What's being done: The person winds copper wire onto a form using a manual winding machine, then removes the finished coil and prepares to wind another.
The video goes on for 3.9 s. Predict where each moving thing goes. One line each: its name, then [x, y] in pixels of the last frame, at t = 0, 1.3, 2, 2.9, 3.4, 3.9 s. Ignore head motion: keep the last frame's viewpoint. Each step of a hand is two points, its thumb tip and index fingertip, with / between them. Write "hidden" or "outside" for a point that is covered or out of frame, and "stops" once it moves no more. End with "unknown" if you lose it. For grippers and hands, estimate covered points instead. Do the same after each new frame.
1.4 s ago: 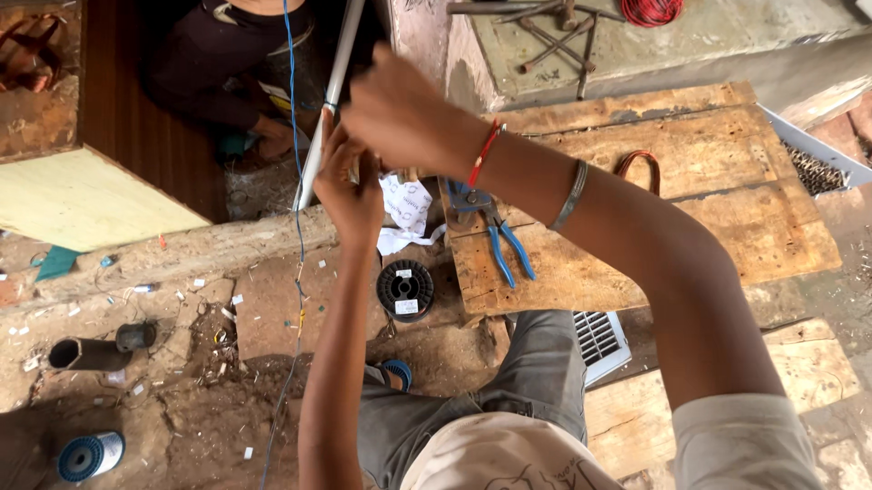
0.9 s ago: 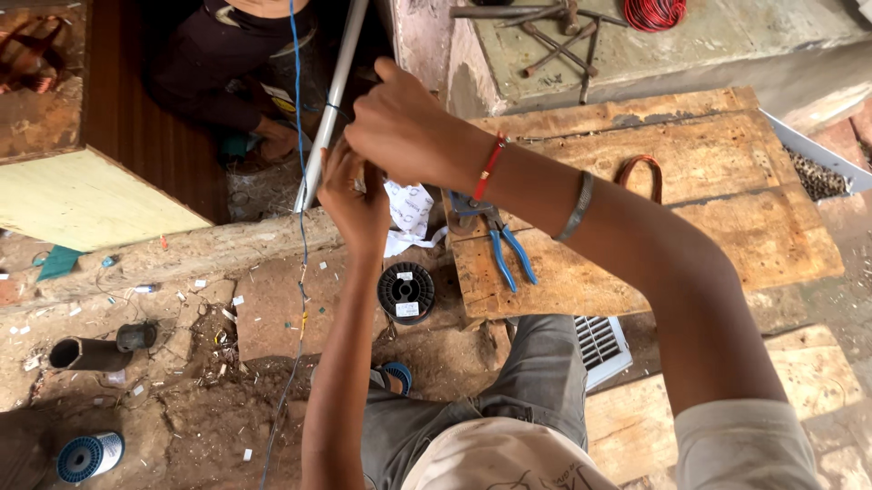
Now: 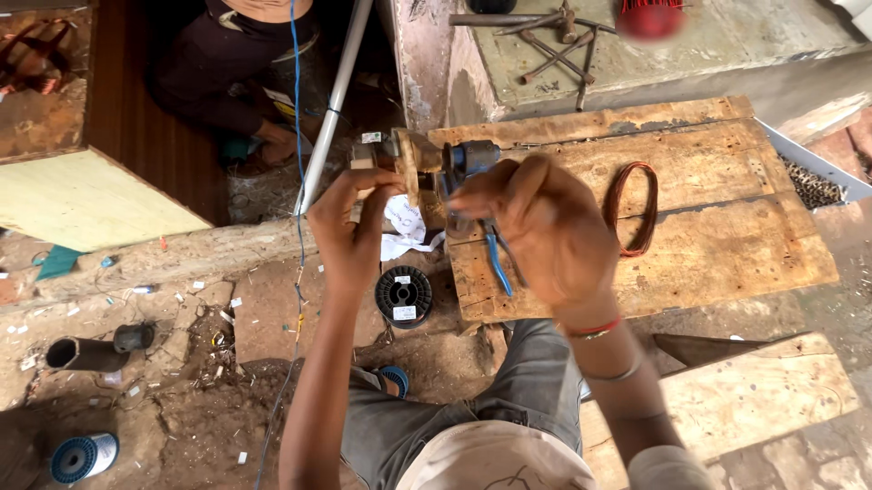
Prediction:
finished copper wire coil: hidden [383, 166] [384, 164] [374, 174] [341, 187] [435, 312]
wooden winding form with two pegs: [406, 166] [399, 166] [411, 143] stops
left hand: [386, 186]/[391, 185] [381, 190]/[384, 195] [407, 121]/[393, 126] [391, 96]/[374, 112] [294, 104]/[307, 118] [391, 282]/[403, 312]
right hand: [459, 226]/[454, 234] [449, 157]/[448, 153] [398, 214]/[387, 219] [388, 210]/[370, 208] [371, 217]/[362, 216] [435, 315]/[436, 296]

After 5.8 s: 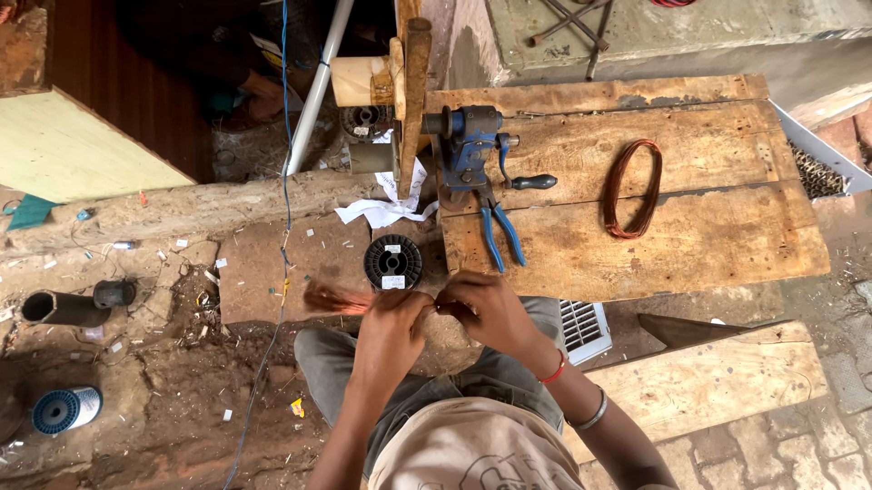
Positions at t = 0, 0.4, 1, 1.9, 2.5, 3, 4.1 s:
finished copper wire coil: [371, 301] [443, 323] [442, 327] [394, 290] [421, 289] [626, 223] [635, 188]
wooden winding form with two pegs: [406, 106] [406, 106] [406, 106] [406, 106] [406, 106] [406, 106] [406, 134]
left hand: [422, 311]/[426, 304] [440, 285]/[439, 285] [418, 284]/[429, 274] [414, 298]/[428, 290] [360, 280]/[349, 270] [385, 237]/[390, 220] [388, 262]/[406, 280]
right hand: [454, 310]/[444, 301] [452, 267]/[454, 272] [454, 275]/[436, 266] [440, 286]/[429, 292] [472, 321]/[472, 315] [645, 267]/[638, 263] [508, 167]/[509, 177]

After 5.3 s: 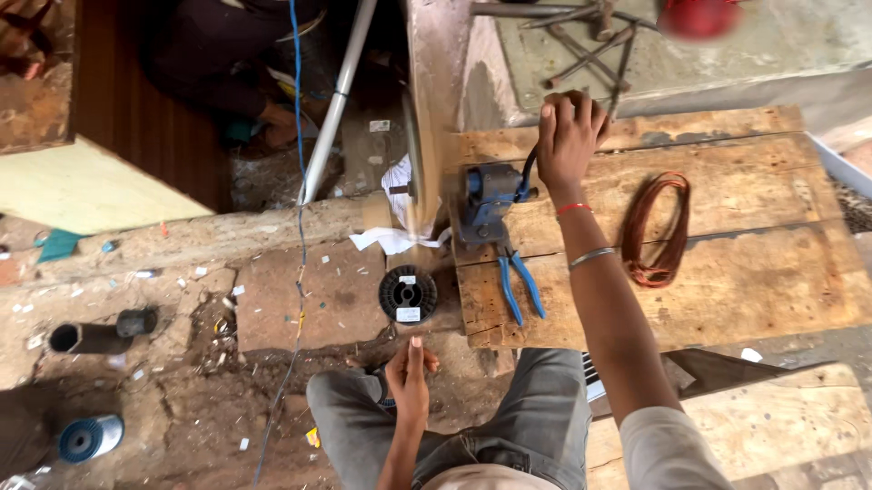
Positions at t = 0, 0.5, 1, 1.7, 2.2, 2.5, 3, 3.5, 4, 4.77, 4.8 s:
wooden winding form with two pegs: [425, 180] [423, 173] [415, 186] [424, 184] [422, 186] [408, 194] [426, 183] [418, 186] [420, 189] [425, 193] [419, 188]
blue crank with black handle: [567, 116] [544, 190] [583, 252] [547, 139] [561, 253] [599, 230] [552, 137] [556, 250] [591, 160] [542, 218] [541, 218]
copper wire winding: hidden hidden hidden [405, 188] [395, 169] [393, 179] [395, 163] [390, 163] [399, 186] [399, 207] [398, 181]
left hand: [414, 341]/[430, 359] [416, 344]/[432, 364] [417, 352]/[432, 373] [418, 347]/[433, 372] [416, 351]/[433, 371] [414, 354]/[431, 372] [417, 352]/[432, 376] [415, 352]/[427, 373] [413, 357]/[423, 380] [403, 304]/[408, 338] [403, 297]/[405, 332]
right hand: [549, 109]/[549, 107] [526, 198]/[528, 187] [579, 248]/[568, 242] [535, 139]/[533, 131] [555, 249]/[545, 246] [586, 216]/[581, 207] [542, 139]/[544, 129] [551, 254]/[542, 242] [579, 159]/[577, 143] [537, 219]/[528, 207] [538, 220]/[528, 208]

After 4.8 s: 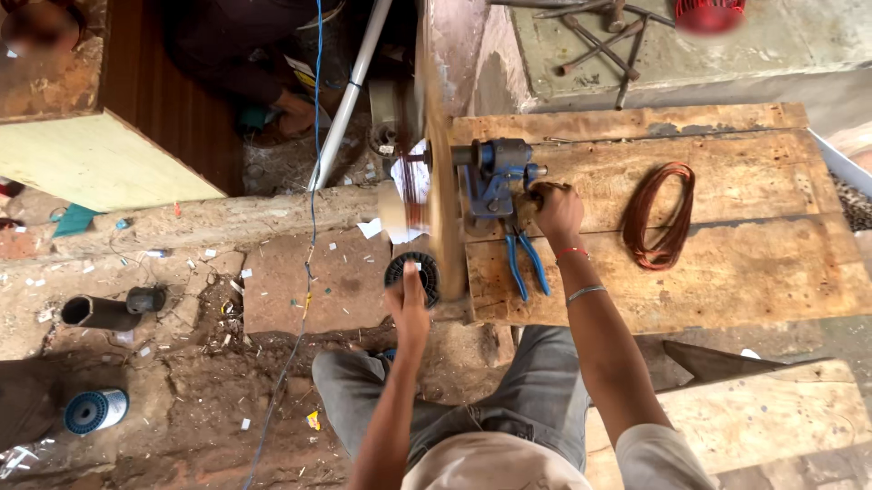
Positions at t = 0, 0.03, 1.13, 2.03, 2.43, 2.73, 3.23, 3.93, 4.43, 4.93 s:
wooden winding form with two pegs: [436, 163] [431, 157] [429, 155] [435, 157] [431, 135] [438, 153] [437, 161] [435, 162] [431, 136] [429, 154]
blue crank with black handle: [545, 196] [544, 195] [544, 221] [578, 227] [590, 186] [599, 150] [577, 109] [547, 186] [581, 221] [584, 105]
copper wire winding: [409, 180] [409, 154] [410, 157] [405, 158] [408, 133] [407, 154] [405, 165] [406, 170] [401, 127] [403, 150]
left hand: [410, 271]/[412, 303] [410, 263]/[411, 298] [414, 307]/[430, 316] [400, 332]/[427, 347] [420, 328]/[430, 346] stops
right hand: [540, 199]/[532, 188] [541, 201]/[532, 188] [533, 225]/[537, 214] [568, 228]/[564, 218] [580, 175]/[571, 164] [573, 127]/[584, 97] [559, 131]/[570, 78] [514, 197]/[534, 180] [581, 222]/[569, 213] [572, 113]/[575, 91]

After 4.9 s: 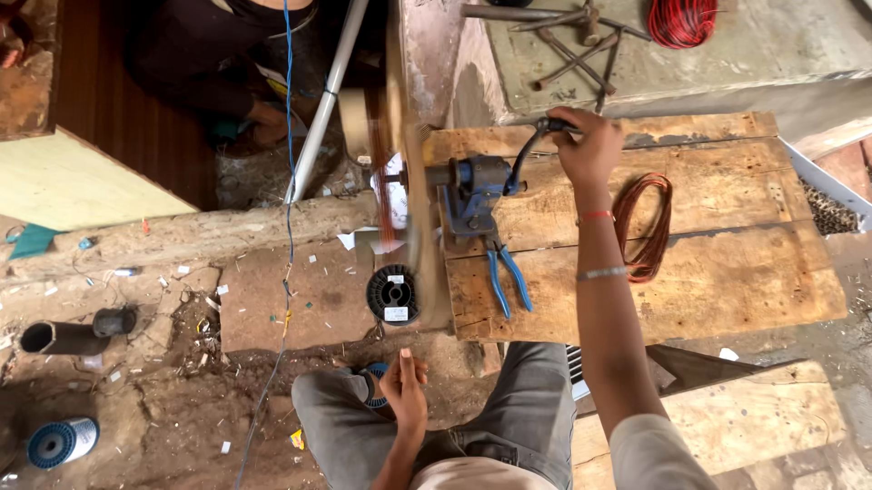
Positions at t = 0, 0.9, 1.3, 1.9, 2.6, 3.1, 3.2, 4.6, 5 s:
blue crank with black handle: [563, 125] [562, 249] [574, 140] [532, 221] [578, 154] [529, 189] [527, 215] [533, 229] [581, 222]
right hand: [551, 133]/[553, 112] [565, 242]/[548, 240] [572, 149]/[564, 129] [528, 223]/[519, 216] [580, 166]/[570, 142] [520, 189]/[518, 180] [520, 218]/[519, 208] [530, 234]/[522, 228] [576, 208]/[567, 207]

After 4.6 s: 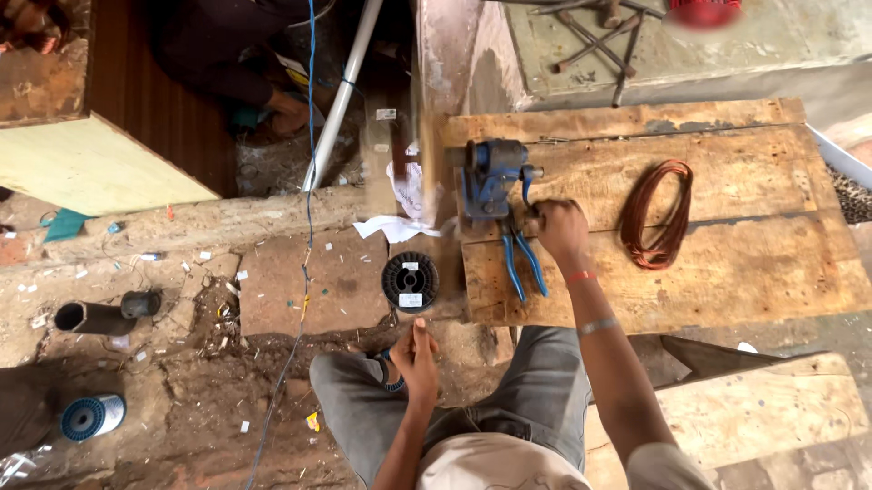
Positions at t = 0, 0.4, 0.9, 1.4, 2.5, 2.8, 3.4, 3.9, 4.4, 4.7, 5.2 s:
blue crank with black handle: [545, 211] [594, 200] [552, 120] [562, 230] [542, 204] [577, 229] [562, 110] [555, 226] [595, 132] [551, 127] [545, 202]
copper wire winding: [399, 157] [401, 136] [402, 164] [403, 150] [403, 149] [400, 143] [401, 145] [396, 135] [401, 148] [399, 166] [400, 157]
left hand: [417, 324]/[426, 350] [417, 328]/[429, 348] [417, 326]/[426, 351] [416, 325]/[428, 349] [418, 322]/[428, 349] [413, 323]/[426, 349] [416, 326]/[424, 354] [413, 322]/[425, 346] [408, 326]/[427, 347] [407, 313]/[423, 340] [411, 260]/[412, 292]
right hand: [542, 215]/[534, 210] [590, 186]/[580, 185] [540, 121]/[540, 113] [556, 234]/[549, 222] [541, 205]/[533, 198] [571, 227]/[564, 220] [549, 117]/[552, 103] [546, 231]/[544, 223] [590, 135]/[586, 120] [542, 126]/[540, 117] [539, 203]/[532, 195]

